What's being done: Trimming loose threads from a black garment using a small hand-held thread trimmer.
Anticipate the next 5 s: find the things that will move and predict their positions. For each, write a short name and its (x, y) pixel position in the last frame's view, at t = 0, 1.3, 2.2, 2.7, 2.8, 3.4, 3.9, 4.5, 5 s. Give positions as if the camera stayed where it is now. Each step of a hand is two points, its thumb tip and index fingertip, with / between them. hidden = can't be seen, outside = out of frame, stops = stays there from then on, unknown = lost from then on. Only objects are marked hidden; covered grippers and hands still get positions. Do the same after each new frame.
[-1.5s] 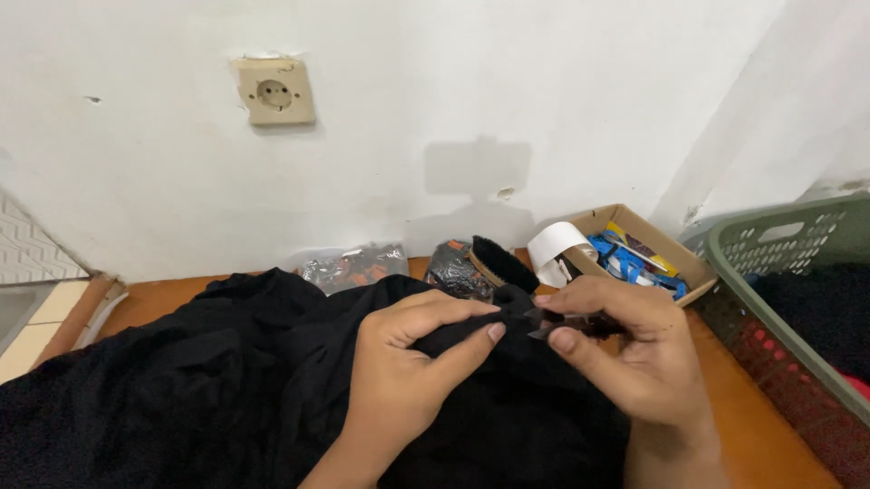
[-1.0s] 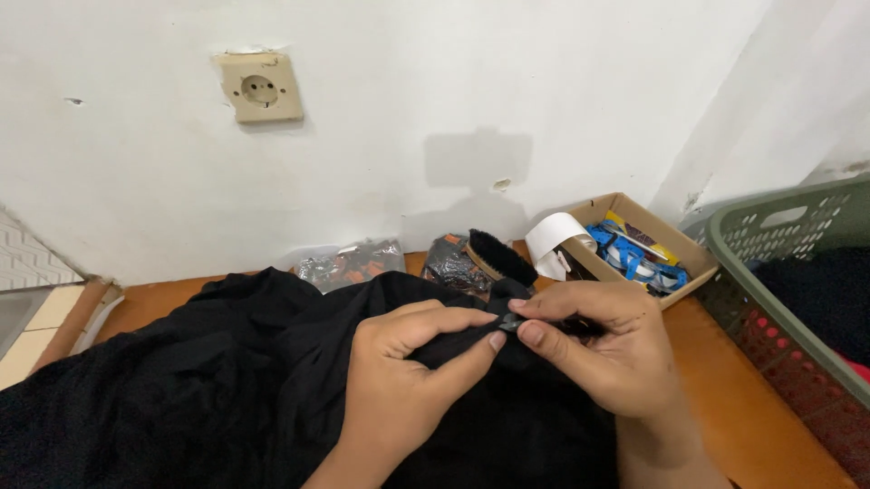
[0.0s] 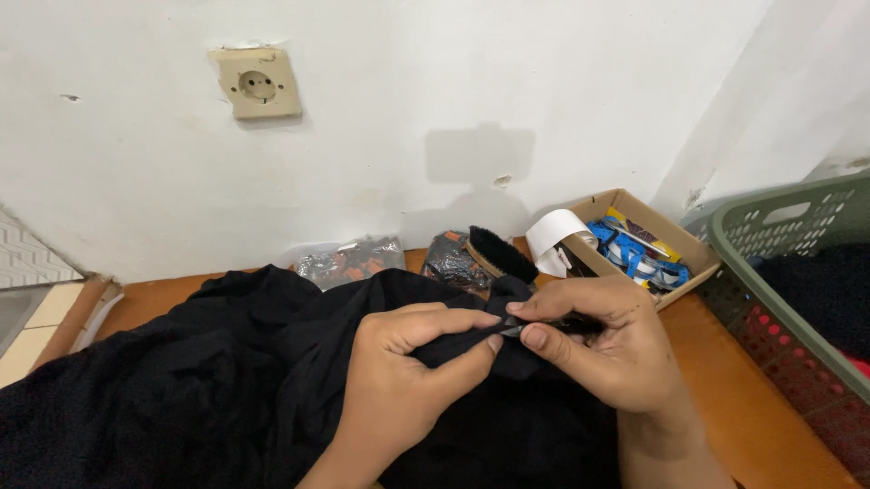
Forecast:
small black thread trimmer: (557, 325) (556, 327) (554, 332) (549, 334) (549, 335) (548, 337) (546, 337) (554, 319) (529, 323)
left hand: (496, 339)/(500, 322) (496, 338)/(503, 322) (496, 344)/(503, 329) (498, 350)/(508, 331) (496, 348)/(502, 331) (499, 354)/(509, 337) (498, 357)/(511, 340) (486, 351)/(488, 354) (463, 302)/(466, 321)
right hand: (525, 331)/(520, 317) (518, 336)/(518, 324) (517, 340)/(520, 332) (513, 343)/(521, 336) (513, 342)/(517, 333) (511, 346)/(519, 336) (511, 347)/(519, 340) (538, 326)/(546, 309) (519, 328)/(527, 316)

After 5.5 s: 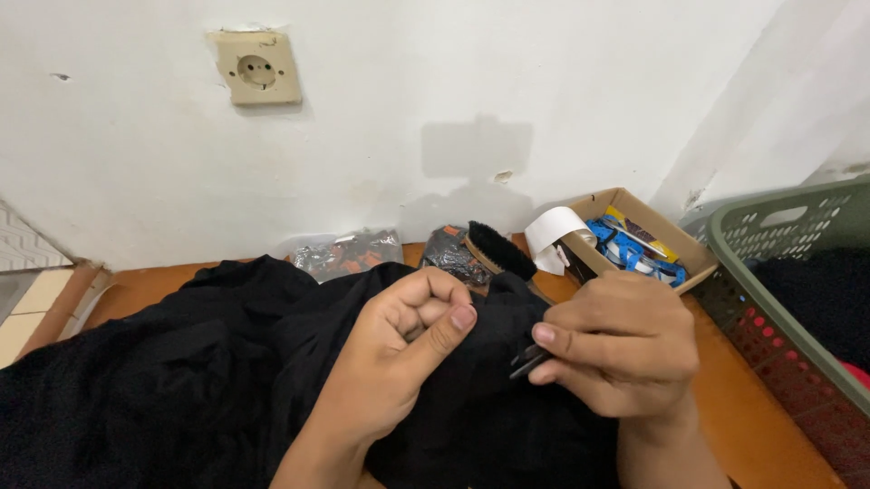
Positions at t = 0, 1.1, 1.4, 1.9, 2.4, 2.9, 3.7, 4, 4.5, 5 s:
small black thread trimmer: (537, 356) (541, 338) (543, 336) (543, 334) (544, 329) (542, 327) (540, 328) (539, 331) (534, 332) (530, 334)
left hand: (471, 308)/(469, 322) (477, 333)/(456, 334) (479, 335)/(450, 337) (479, 331)/(446, 333) (474, 326)/(435, 328) (476, 323)/(430, 331) (475, 324)/(430, 331) (479, 326)/(433, 334) (476, 330)/(430, 343) (474, 327)/(431, 341)
right hand: (528, 364)/(536, 339) (525, 351)/(546, 324) (522, 349)/(548, 324) (523, 346)/(552, 323) (521, 343)/(550, 314) (523, 339)/(549, 313) (519, 338)/(544, 313) (519, 342)/(547, 320) (516, 345)/(543, 324) (515, 345)/(539, 322)

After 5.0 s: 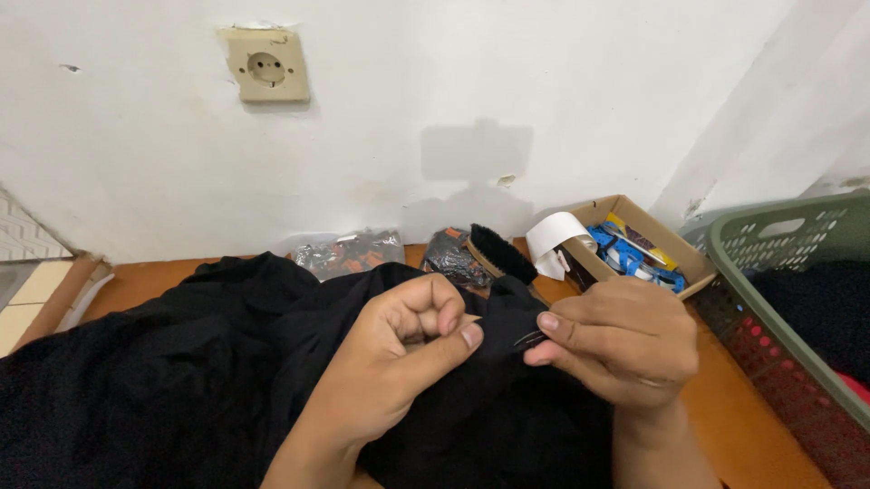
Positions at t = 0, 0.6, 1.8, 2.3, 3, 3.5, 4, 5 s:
small black thread trimmer: (536, 337) (531, 333) (525, 331) (515, 335) (520, 340) (518, 347) (515, 346) (510, 346)
left hand: (480, 328)/(438, 342) (505, 371)/(465, 317) (484, 351)/(467, 325) (487, 348)/(470, 333) (483, 325)/(454, 315) (488, 330)/(459, 317) (485, 330)/(457, 313) (487, 325)/(461, 309)
right hand: (520, 347)/(545, 325) (516, 343)/(535, 323) (507, 348)/(534, 319) (497, 348)/(516, 323) (507, 359)/(523, 326) (504, 366)/(523, 337) (501, 362)/(520, 338) (494, 363)/(514, 336)

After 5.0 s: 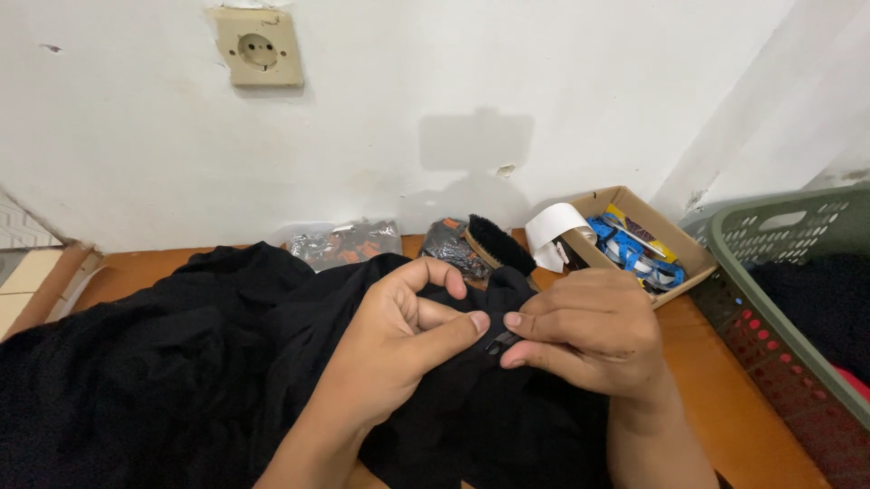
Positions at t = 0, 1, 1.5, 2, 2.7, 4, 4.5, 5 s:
small black thread trimmer: (510, 340) (524, 333) (515, 336) (507, 339) (529, 327) (521, 329) (520, 335) (510, 341)
right hand: (493, 357)/(514, 330) (514, 353)/(529, 323) (505, 353)/(521, 329) (499, 358)/(518, 330) (519, 339)/(539, 332) (509, 348)/(531, 335) (508, 350)/(526, 329) (500, 358)/(525, 341)

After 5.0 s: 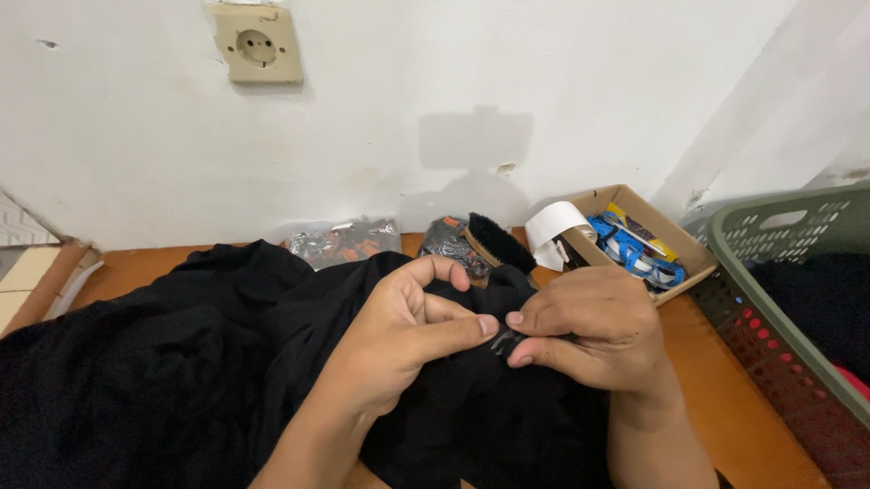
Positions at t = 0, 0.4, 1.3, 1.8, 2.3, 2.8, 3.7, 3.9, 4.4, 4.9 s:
left hand: (492, 323)/(468, 290) (492, 325)/(468, 290) (496, 323)/(484, 304) (492, 320)/(471, 287) (492, 316)/(472, 286) (493, 320)/(472, 287) (495, 322)/(480, 297) (491, 318)/(478, 291) (488, 316)/(475, 283) (488, 312)/(472, 281)
right hand: (501, 357)/(526, 339) (503, 363)/(531, 342) (514, 347)/(541, 335) (510, 352)/(532, 331) (504, 347)/(527, 336) (504, 356)/(523, 339) (516, 344)/(540, 333) (511, 342)/(537, 331) (508, 346)/(526, 321) (508, 338)/(525, 326)

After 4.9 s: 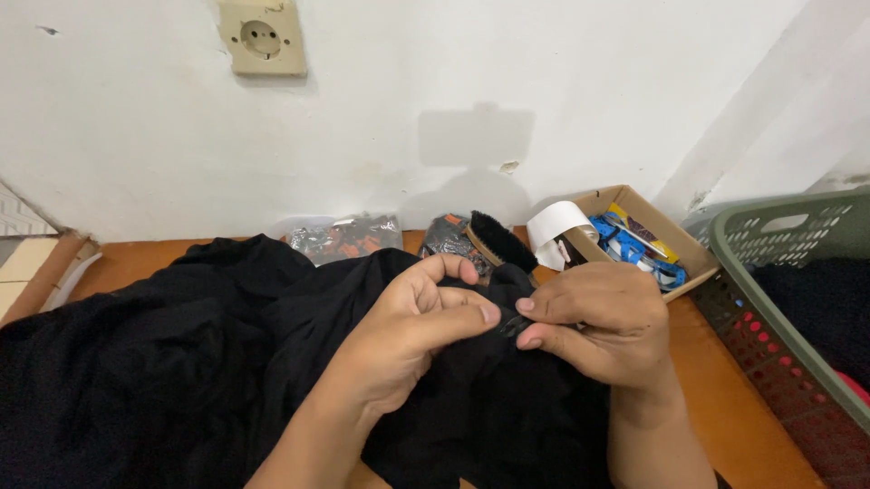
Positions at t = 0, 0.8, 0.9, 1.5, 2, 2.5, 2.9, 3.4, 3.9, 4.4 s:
left hand: (493, 311)/(477, 279) (499, 348)/(471, 284) (502, 347)/(469, 283) (488, 306)/(477, 279) (492, 314)/(477, 279) stops

